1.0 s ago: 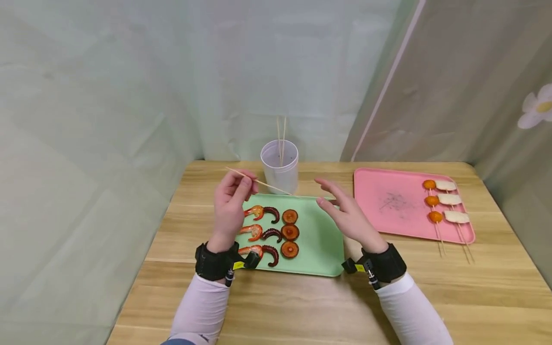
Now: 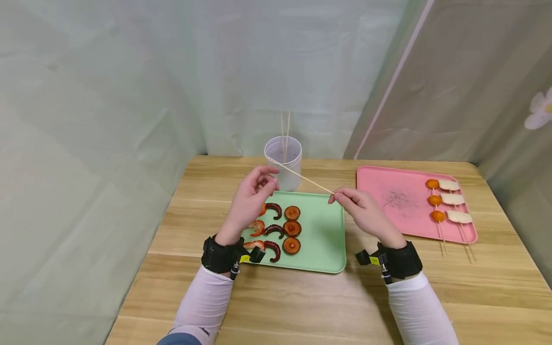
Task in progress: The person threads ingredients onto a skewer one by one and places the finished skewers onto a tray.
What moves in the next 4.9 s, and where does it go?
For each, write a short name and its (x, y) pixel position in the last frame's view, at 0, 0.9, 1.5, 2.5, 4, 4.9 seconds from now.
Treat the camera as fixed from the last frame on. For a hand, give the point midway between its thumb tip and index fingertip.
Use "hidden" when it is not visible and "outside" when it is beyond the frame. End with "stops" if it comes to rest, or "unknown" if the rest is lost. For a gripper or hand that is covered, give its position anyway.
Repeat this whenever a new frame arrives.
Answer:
wooden skewer: (304, 178) (328, 169) (330, 168) (326, 173) (308, 192) (287, 191)
brown mushroom cap: (292, 245) (291, 246) (289, 245) (273, 179) (280, 184) (305, 201)
left hand: (269, 178) (287, 249) (284, 250) (272, 174) (278, 183) (306, 205)
right hand: (324, 199) (345, 193) (347, 193) (348, 196) (331, 210) (308, 214)

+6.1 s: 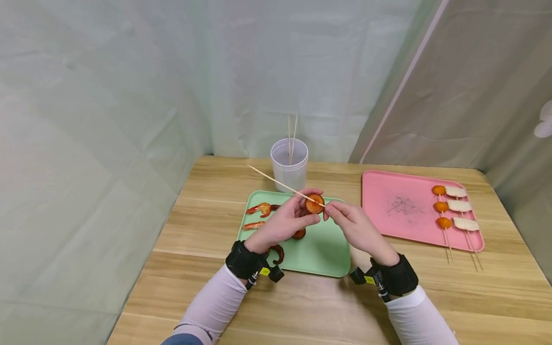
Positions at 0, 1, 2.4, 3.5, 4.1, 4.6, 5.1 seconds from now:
wooden skewer: (292, 189) (318, 168) (313, 174) (313, 175) (315, 175) (317, 176) (312, 187)
brown mushroom cap: (315, 203) (339, 188) (336, 192) (336, 192) (338, 192) (340, 192) (338, 199)
brown mushroom cap: (298, 232) (297, 231) (296, 232) (298, 227) (293, 198) (279, 179) (268, 174)
left hand: (312, 206) (293, 225) (289, 235) (293, 229) (291, 197) (271, 176) (258, 170)
right hand: (317, 214) (340, 200) (338, 203) (337, 204) (339, 203) (342, 203) (341, 209)

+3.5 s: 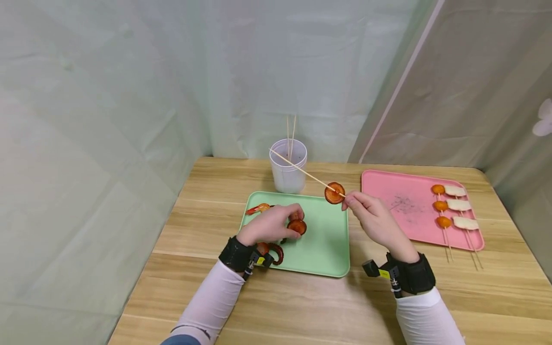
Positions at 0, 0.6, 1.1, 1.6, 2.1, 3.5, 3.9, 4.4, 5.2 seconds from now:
wooden skewer: (311, 175) (313, 176) (316, 176) (311, 187) (309, 192) (304, 192) (298, 194) (294, 191) (301, 185)
brown mushroom cap: (335, 193) (337, 192) (338, 192) (336, 200) (335, 203) (327, 205) (320, 205) (317, 204) (323, 198)
brown mushroom cap: (297, 227) (292, 199) (277, 180) (266, 175) (264, 174) (274, 180) (287, 189) (293, 191) (299, 186)
left hand: (292, 230) (289, 197) (269, 176) (256, 171) (255, 170) (268, 178) (283, 186) stops
right hand: (336, 204) (337, 203) (340, 203) (340, 209) (339, 211) (331, 214) (324, 215) (319, 214) (325, 208)

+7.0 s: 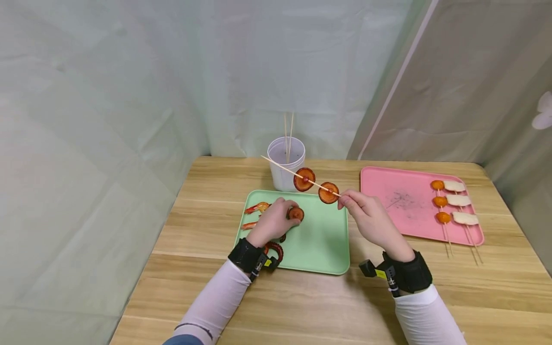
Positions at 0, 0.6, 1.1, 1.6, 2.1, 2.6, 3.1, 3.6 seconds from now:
wooden skewer: (305, 179) (306, 179) (307, 178) (312, 175) (320, 182) (320, 190) (321, 190) (316, 192)
brown mushroom cap: (329, 193) (329, 192) (331, 191) (335, 189) (346, 193) (348, 198) (348, 198) (343, 200)
brown mushroom cap: (304, 179) (305, 179) (306, 178) (311, 175) (320, 183) (320, 192) (321, 191) (316, 193)
brown mushroom cap: (296, 214) (295, 215) (293, 205) (280, 186) (274, 178) (274, 178) (280, 179) (284, 184)
left hand: (290, 216) (290, 216) (289, 205) (277, 183) (269, 173) (269, 174) (274, 176) (280, 182)
right hand: (332, 202) (333, 202) (333, 202) (338, 199) (351, 201) (354, 205) (353, 205) (348, 206)

